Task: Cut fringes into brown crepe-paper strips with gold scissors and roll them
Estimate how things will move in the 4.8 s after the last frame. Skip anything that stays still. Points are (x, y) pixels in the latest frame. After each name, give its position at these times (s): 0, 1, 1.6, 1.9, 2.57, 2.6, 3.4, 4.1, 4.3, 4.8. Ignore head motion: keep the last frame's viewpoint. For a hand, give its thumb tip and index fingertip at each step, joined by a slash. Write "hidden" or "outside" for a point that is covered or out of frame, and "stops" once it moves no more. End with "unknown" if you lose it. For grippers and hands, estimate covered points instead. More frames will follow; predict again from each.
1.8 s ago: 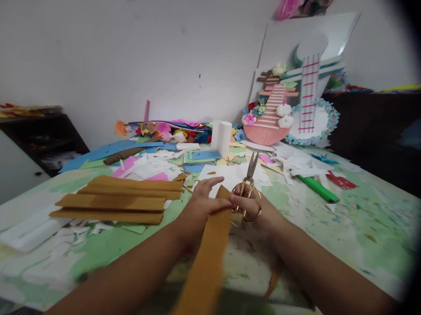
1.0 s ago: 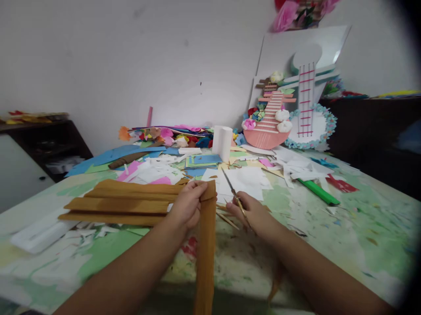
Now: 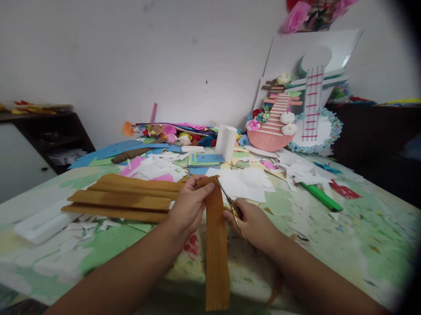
gold scissors: (232, 207) (233, 211) (232, 213) (232, 213) (234, 214) (234, 214) (236, 214) (244, 195) (251, 195) (237, 203)
long brown crepe-paper strip: (216, 245) (220, 248) (222, 245) (223, 244) (228, 246) (228, 246) (233, 249) (230, 249) (233, 254) (237, 248)
left hand: (214, 183)/(207, 177) (222, 191)/(221, 184) (219, 189)/(218, 183) (221, 190)/(221, 183) (222, 191)/(222, 183) (222, 191)/(222, 183) (224, 193)/(225, 184) (225, 199)/(227, 192) (232, 214)/(238, 201) (237, 220)/(243, 203)
right hand: (225, 213)/(234, 217) (223, 219)/(232, 218) (223, 218)/(231, 219) (223, 217)/(233, 219) (224, 216)/(232, 219) (224, 217)/(232, 219) (224, 215)/(232, 219) (238, 200)/(238, 210) (231, 206)/(236, 201) (233, 211)/(233, 203)

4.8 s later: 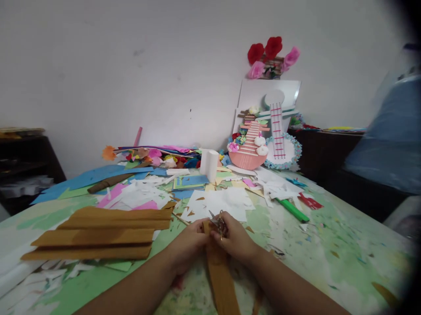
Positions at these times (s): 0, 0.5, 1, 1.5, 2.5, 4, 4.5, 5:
long brown crepe-paper strip: (220, 273) (207, 276) (207, 287) (202, 276) (229, 290) (208, 290) (211, 292) (198, 294)
left hand: (218, 243)/(223, 226) (193, 211)/(198, 208) (203, 221)/(206, 217) (212, 225)/(213, 228) (216, 242)/(222, 239) (212, 230)/(218, 234) (215, 235)/(219, 239) (211, 232)/(215, 236)
right hand: (215, 234)/(215, 226) (219, 233)/(223, 218) (222, 225)/(226, 215) (219, 226)/(225, 218) (220, 229)/(224, 221) (218, 233)/(224, 224) (223, 236)/(223, 227) (221, 227)/(227, 224)

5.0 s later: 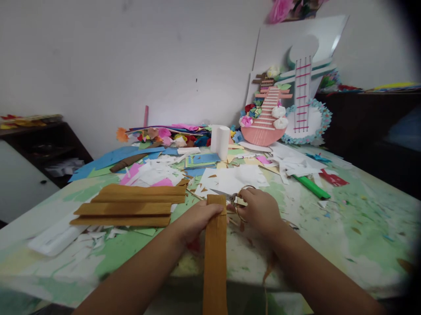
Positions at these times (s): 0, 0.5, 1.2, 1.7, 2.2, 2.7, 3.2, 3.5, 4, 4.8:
gold scissors: (233, 199) (233, 200) (233, 205) (245, 191) (252, 184) (246, 189) (243, 192) stops
long brown crepe-paper strip: (215, 258) (221, 263) (218, 255) (227, 261) (231, 245) (232, 213) (221, 241) stops
small brown crepe-paper piece: hidden hidden hidden (216, 203) (229, 198) (221, 195) (214, 193) (220, 198) (222, 202) (223, 204)
left hand: (225, 208)/(228, 212) (227, 213)/(232, 214) (228, 215)/(232, 215) (229, 215)/(230, 205) (219, 197)/(214, 184) (222, 196)/(219, 197) (218, 193)/(212, 193) (221, 199)/(216, 204) (222, 199)/(219, 207) (227, 208)/(223, 214)
right hand: (234, 203)/(240, 200) (230, 208)/(239, 202) (233, 208)/(242, 208) (230, 203)/(237, 200) (239, 196)/(245, 193) (242, 196)/(244, 195) (246, 198)/(243, 186) (225, 208)/(220, 205) (232, 207)/(226, 207) (234, 204)/(235, 209)

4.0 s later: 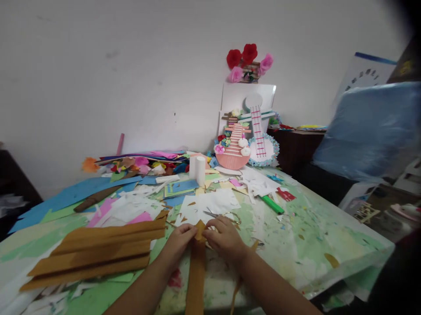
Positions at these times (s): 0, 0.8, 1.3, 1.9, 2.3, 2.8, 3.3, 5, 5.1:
small brown crepe-paper piece: (200, 230) (201, 233) (202, 233) (203, 233) (204, 233) (203, 238) stops
left hand: (199, 228)/(197, 235) (204, 236)/(200, 242) (205, 231)/(204, 240) (203, 236)/(202, 245) (206, 236)/(204, 245) (204, 239)/(205, 245) (207, 242)/(205, 249) (205, 247)/(200, 255) (204, 247)/(199, 255)
right hand: (208, 234)/(203, 235) (210, 231)/(211, 235) (209, 234)/(210, 239) (210, 233)/(211, 238) (210, 235)/(211, 238) (208, 238)/(209, 232) (207, 237)/(212, 231) (206, 245)/(213, 234) (206, 245)/(213, 234)

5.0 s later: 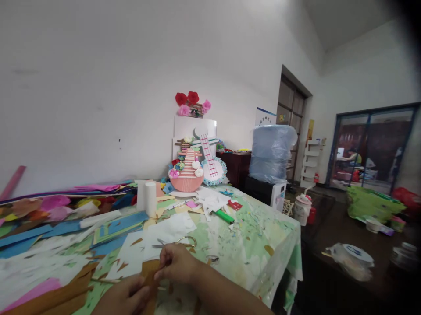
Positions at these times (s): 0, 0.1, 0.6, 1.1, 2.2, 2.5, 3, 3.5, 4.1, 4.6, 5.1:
gold scissors: (172, 244) (172, 244) (172, 244) (172, 244) (172, 244) (172, 244) (172, 245) (172, 247) (171, 244) (147, 273) (152, 278)
small brown crepe-paper piece: (152, 277) (150, 278) (150, 278) (151, 267) (150, 265) (151, 264) (145, 261) (131, 261) (120, 260) (129, 257) (132, 258)
left hand: (150, 287)/(144, 302) (149, 287)/(142, 303) (149, 278)/(144, 296) (150, 262)/(156, 269) (153, 265)/(152, 273) (152, 266)/(151, 272) (149, 260)/(146, 265) (134, 255)/(133, 259) (118, 256)/(117, 256) (130, 256)/(130, 257) (133, 259)/(134, 259)
right hand: (153, 284)/(163, 265) (153, 284)/(163, 266) (155, 281)/(163, 265) (156, 267)/(152, 264) (152, 265)/(154, 268) (152, 269)/(153, 272) (176, 246)/(176, 246) (175, 251)/(181, 252) (166, 253)/(170, 255) (131, 305)/(141, 287) (142, 301)/(145, 289)

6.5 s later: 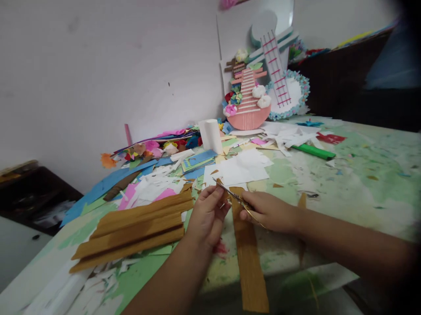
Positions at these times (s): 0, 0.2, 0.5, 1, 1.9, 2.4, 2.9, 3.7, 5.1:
gold scissors: (241, 201) (240, 202) (242, 203) (244, 188) (261, 171) (260, 172) (259, 174) (256, 173) (242, 192)
small brown crepe-paper piece: (220, 187) (221, 188) (224, 189) (220, 184) (243, 202) (246, 204) (247, 208) (238, 192) (226, 188)
left hand: (223, 189)/(220, 187) (223, 189)/(220, 185) (226, 190)/(224, 187) (223, 186)/(221, 184) (245, 199)/(243, 200) (247, 200)/(246, 203) (248, 202)/(246, 206) (237, 194)/(233, 195) (228, 187)/(225, 187)
right hand: (238, 214)/(244, 211) (238, 212)/(242, 211) (237, 213)/(243, 212) (246, 197)/(242, 207) (249, 191)/(252, 187) (249, 194)/(250, 190) (248, 198)/(250, 192) (246, 190)/(247, 187) (244, 213)/(253, 204)

